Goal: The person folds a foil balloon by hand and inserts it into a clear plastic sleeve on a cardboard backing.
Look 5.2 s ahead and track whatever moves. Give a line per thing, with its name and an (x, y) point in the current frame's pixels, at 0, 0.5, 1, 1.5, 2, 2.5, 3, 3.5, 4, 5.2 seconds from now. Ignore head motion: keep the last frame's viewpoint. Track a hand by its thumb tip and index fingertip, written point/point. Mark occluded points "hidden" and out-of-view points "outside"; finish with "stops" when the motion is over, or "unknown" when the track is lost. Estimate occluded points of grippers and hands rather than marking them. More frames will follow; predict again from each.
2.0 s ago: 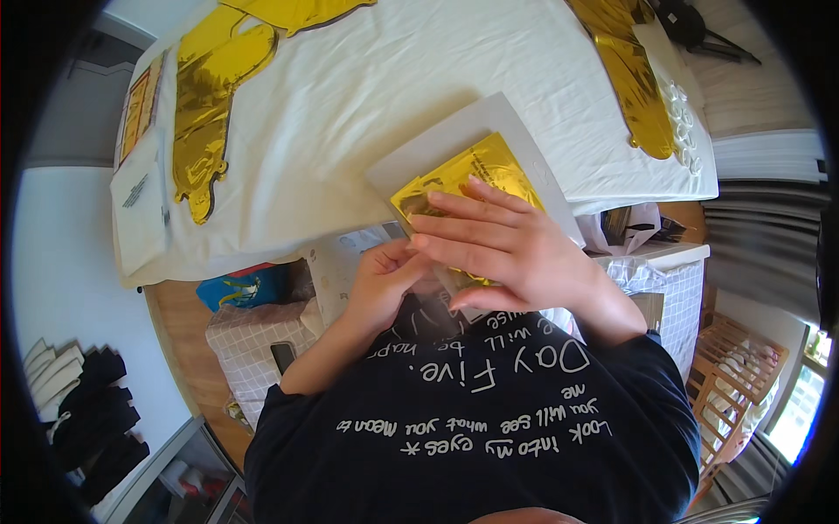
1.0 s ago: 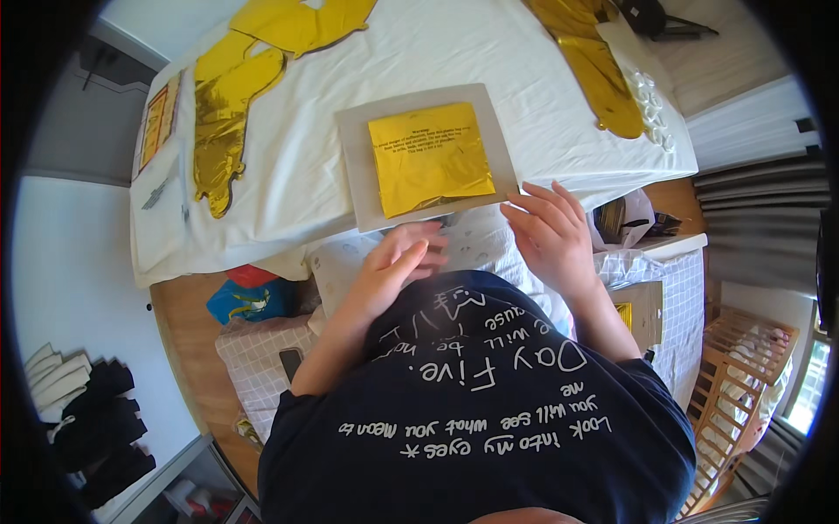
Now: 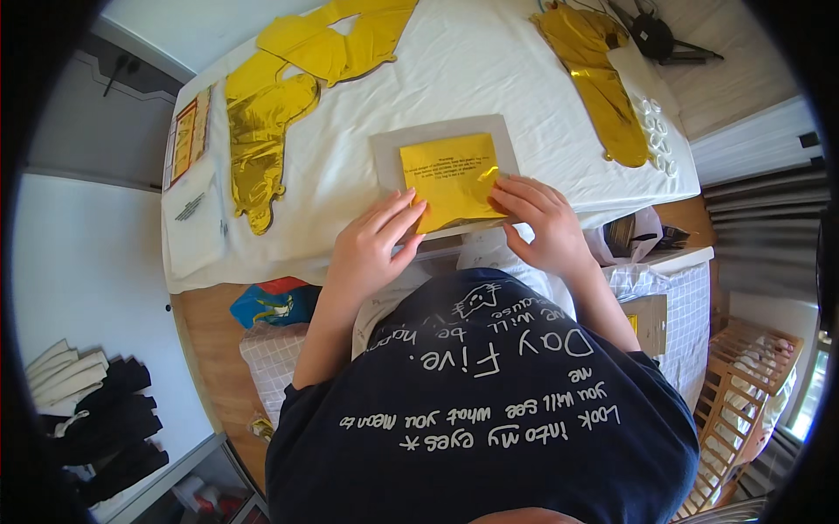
folded gold foil balloon in clear sleeve with cardboard backing: (448, 181) (449, 169) (455, 167) (458, 165) (458, 165) (456, 170) (447, 171) (445, 172) (445, 162) (447, 160)
left hand: (416, 236)/(420, 205) (395, 202)/(390, 165) (421, 164)/(422, 132) (424, 164)/(423, 131) (424, 167)/(422, 131) (469, 160)/(478, 122) (474, 179)/(476, 124) (475, 205)/(472, 121) (418, 159)/(405, 109) (424, 190)/(418, 120)
right hand: (513, 224)/(498, 193) (512, 203)/(513, 190) (494, 220)/(484, 200) (447, 224)/(439, 190) (443, 226)/(431, 195) (440, 229)/(428, 202) (492, 230)/(483, 210) (496, 210)/(491, 188) (471, 212)/(457, 195) (463, 209)/(450, 188)

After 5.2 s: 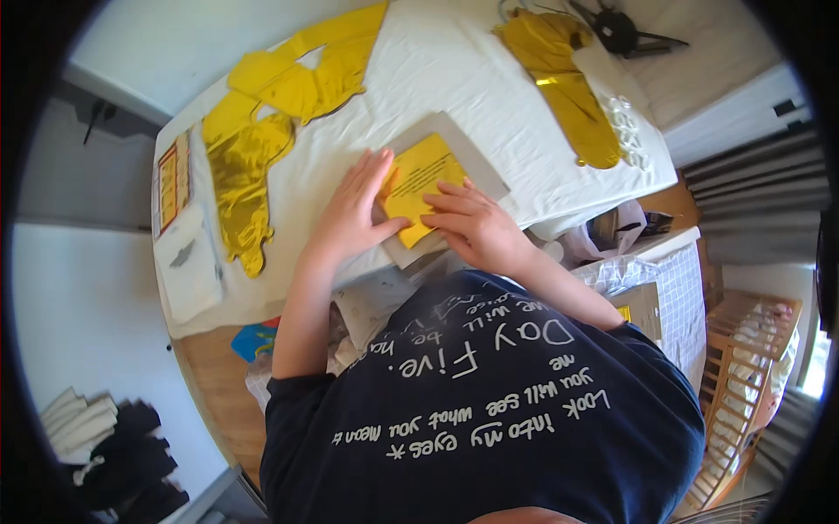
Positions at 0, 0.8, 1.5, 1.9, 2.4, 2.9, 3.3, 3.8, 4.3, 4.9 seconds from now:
folded gold foil balloon in clear sleeve with cardboard backing: (423, 187) (428, 184) (409, 199) (409, 199) (418, 189) (424, 194) stops
left hand: (406, 219)/(391, 152) (456, 214)/(424, 143) outside outside/(368, 468) (463, 229)/(457, 177) (460, 232)/(459, 188) (432, 216)/(400, 152) (437, 225)/(402, 161) (387, 289)/(402, 305) (404, 271)/(430, 277)
right hand: (444, 233)/(430, 215) (634, 96)/(637, 93) (631, 94)/(635, 87) (545, 229)/(541, 217) (524, 221)/(521, 210) (501, 208)/(509, 203) (503, 215)/(502, 198) (492, 202)/(488, 189) (478, 250)/(465, 239) (436, 287)/(417, 281)

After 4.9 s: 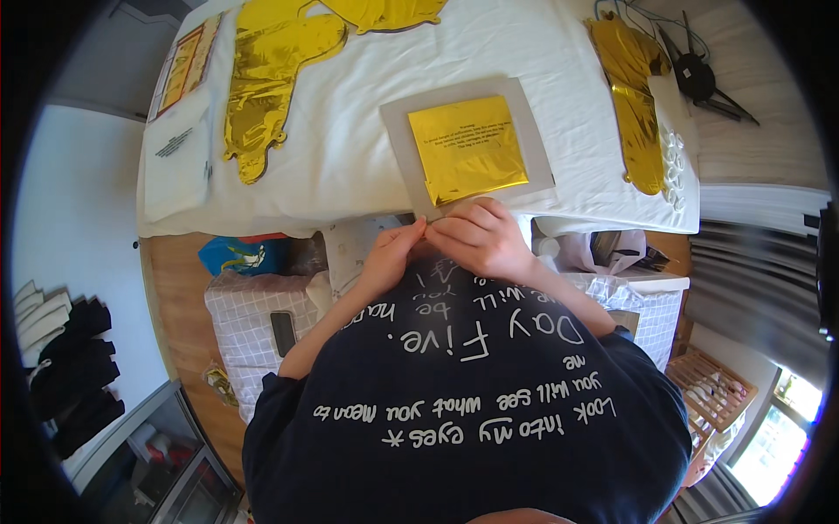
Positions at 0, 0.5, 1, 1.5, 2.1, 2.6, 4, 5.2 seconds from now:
folded gold foil balloon in clear sleeve with cardboard backing: (467, 148) (460, 149) (460, 149) (454, 161) (454, 165) (455, 164) (458, 191) (463, 188)
left hand: (417, 219)/(440, 234) (401, 207)/(426, 226) (398, 246)/(391, 209) (407, 229)/(414, 201) (400, 229)/(397, 217) (393, 225)/(388, 221) (381, 237)/(386, 233) (349, 207)/(369, 238)
right hand: (450, 246)/(433, 234) (674, 209)/(675, 202) (624, 247)/(627, 208) (516, 231)/(529, 199) (511, 232)/(510, 223) (520, 224)/(515, 217) (532, 236)/(525, 231) (505, 237)/(498, 261)

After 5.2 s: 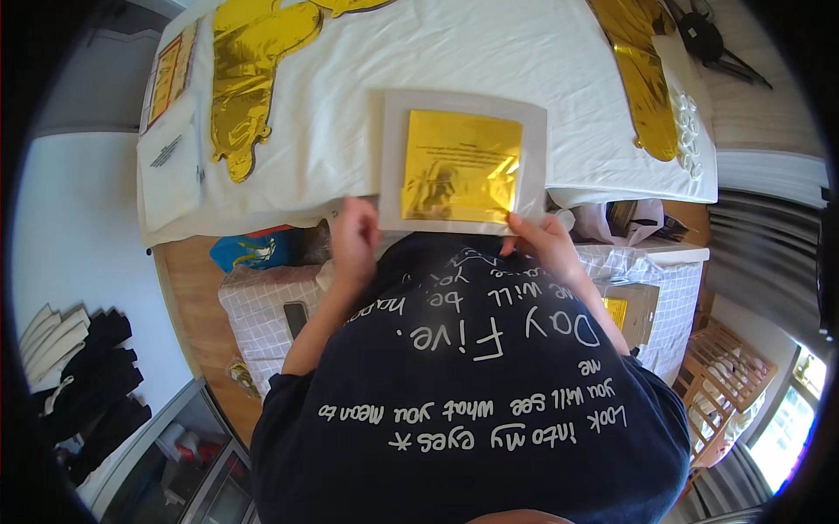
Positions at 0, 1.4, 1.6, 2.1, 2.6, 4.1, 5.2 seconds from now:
folded gold foil balloon in clear sleeve with cardboard backing: (461, 165) (387, 265) (383, 283) (406, 285) (375, 304) (636, 340) (609, 300)
left hand: (345, 196)/(369, 225) (352, 302)/(338, 272) (369, 303)/(361, 284) (393, 300)/(392, 287) (385, 311)/(384, 299) (399, 264)/(412, 269) (449, 280)/(452, 252)
right hand: (512, 214)/(505, 239) (472, 258)/(466, 249) (464, 256)/(448, 225) (507, 240)/(495, 213) (478, 253)/(465, 239) (647, 377)/(650, 372) (445, 328)/(461, 304)

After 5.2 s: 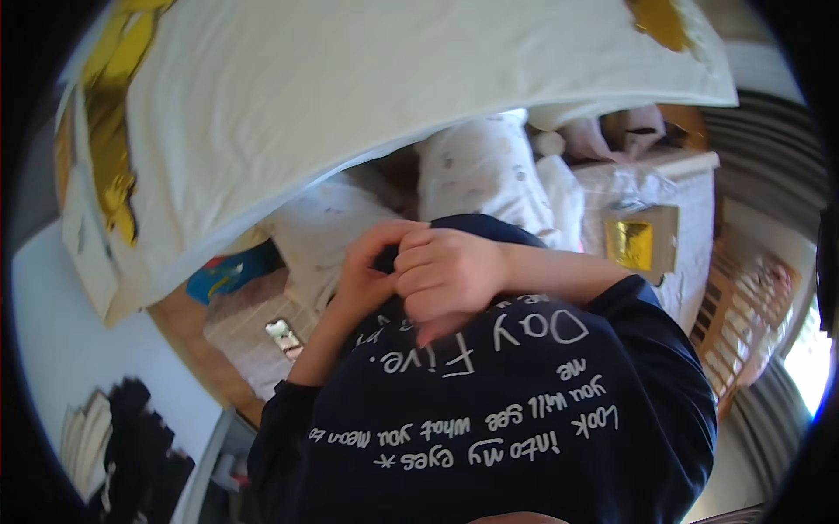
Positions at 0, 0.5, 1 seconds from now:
left hand: (418, 264)/(412, 227) (400, 250)/(395, 243) (348, 236)/(348, 235)
right hand: (420, 342)/(434, 304) (416, 258)/(418, 250) (382, 196)/(376, 212)

